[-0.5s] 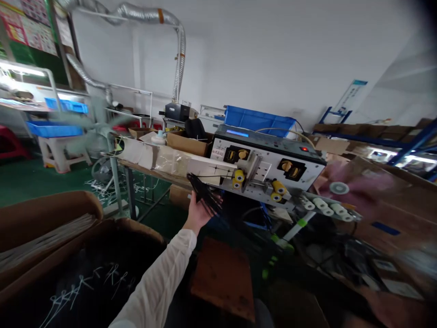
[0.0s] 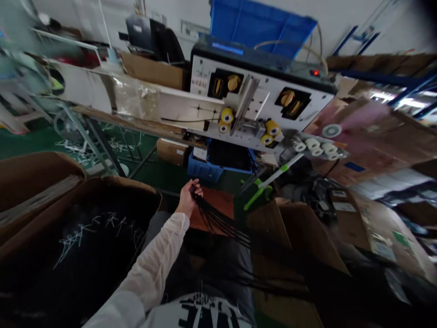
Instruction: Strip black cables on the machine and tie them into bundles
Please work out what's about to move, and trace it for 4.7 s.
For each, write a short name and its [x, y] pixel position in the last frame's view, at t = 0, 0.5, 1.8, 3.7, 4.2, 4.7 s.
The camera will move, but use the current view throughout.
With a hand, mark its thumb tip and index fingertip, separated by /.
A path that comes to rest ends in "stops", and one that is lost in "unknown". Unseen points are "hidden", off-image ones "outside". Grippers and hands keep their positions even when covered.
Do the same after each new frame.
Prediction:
bunch of loose black cables: [236, 235] [226, 253] [223, 210] [196, 220] [195, 221] [177, 227]
left hand: [193, 180]/[197, 181] [212, 200]/[217, 207] [234, 216]/[236, 222] [200, 189]/[208, 195] [198, 198]/[205, 207] [186, 207]/[193, 212]

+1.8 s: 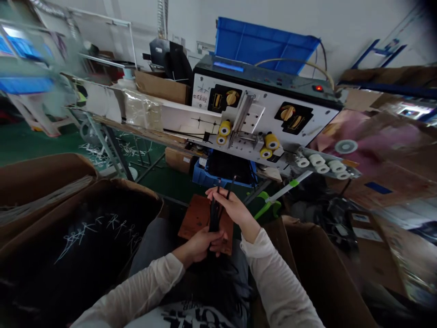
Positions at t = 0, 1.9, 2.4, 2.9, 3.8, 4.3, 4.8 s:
bunch of loose black cables: [214, 223] [183, 232] [183, 231] [164, 235] [152, 235] [160, 219] [186, 230]
left hand: [224, 231]/[226, 238] [191, 199]/[199, 205] [188, 208]/[195, 218] [176, 216]/[183, 222] [162, 218]/[172, 223] [165, 204]/[174, 209] [191, 213]/[202, 217]
right hand: [215, 193]/[209, 199] [218, 215]/[219, 219] [189, 203]/[190, 210] [190, 174]/[189, 168] [201, 131]/[200, 134] [184, 201]/[181, 208] [187, 197]/[184, 199]

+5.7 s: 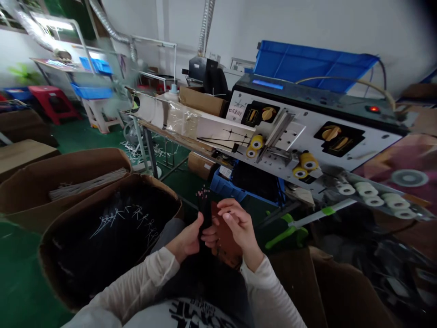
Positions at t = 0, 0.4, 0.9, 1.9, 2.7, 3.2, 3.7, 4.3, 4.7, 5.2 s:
bunch of loose black cables: [206, 235] [207, 226] [218, 196] [259, 166] [227, 172] [209, 181] [210, 182] [182, 193] [199, 271] [213, 261]
left hand: [206, 214]/[213, 226] [218, 208]/[220, 218] [235, 173]/[235, 185] [271, 118]/[272, 138] [251, 156]/[253, 168] [230, 159]/[231, 172] [229, 158]/[230, 171] [178, 168]/[180, 171] unknown
right hand: [224, 212]/[219, 215] [226, 200]/[226, 207] [305, 180]/[292, 185] [222, 217]/[221, 216] [234, 221]/[232, 227] [239, 223]/[238, 226] [242, 223]/[242, 226] [236, 225]/[235, 223] [239, 250]/[239, 256] [232, 237]/[228, 229]

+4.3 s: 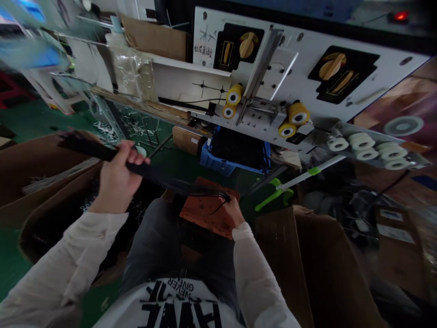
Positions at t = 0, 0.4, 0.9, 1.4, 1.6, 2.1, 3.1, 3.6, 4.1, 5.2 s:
bunch of loose black cables: [150, 173] [178, 248] [192, 237] [185, 227] [182, 222] [163, 220] [178, 225] [177, 223] [175, 226] [180, 233]
right hand: [222, 197]/[220, 195] [220, 223]/[221, 228] [210, 212]/[207, 204] [193, 204]/[191, 186] [191, 196]/[192, 175] [211, 97]/[207, 100] [187, 183]/[184, 188] [186, 185]/[192, 161] [191, 187]/[194, 168] [190, 199]/[186, 180]

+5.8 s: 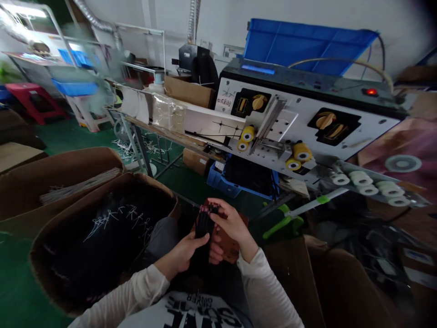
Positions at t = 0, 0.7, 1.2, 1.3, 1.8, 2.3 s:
bunch of loose black cables: [202, 242] [188, 236] [180, 237] [180, 237] [177, 233] [192, 237]
left hand: [211, 234]/[216, 240] [198, 229]/[204, 234] [191, 230]/[196, 235] [191, 230]/[196, 235] [188, 225]/[194, 229] [203, 222]/[204, 228]
right hand: [212, 215]/[208, 198] [217, 160]/[218, 156] [219, 143]/[219, 144] [220, 140]/[221, 140] [220, 154]/[214, 152] [203, 215]/[199, 220]

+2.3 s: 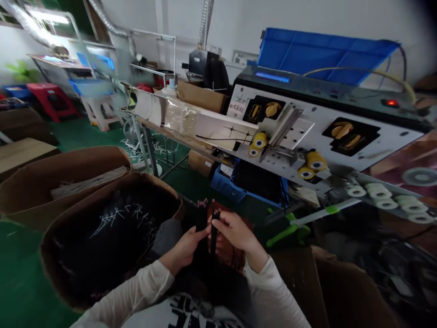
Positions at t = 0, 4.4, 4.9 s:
bunch of loose black cables: [201, 241] hidden [205, 229]

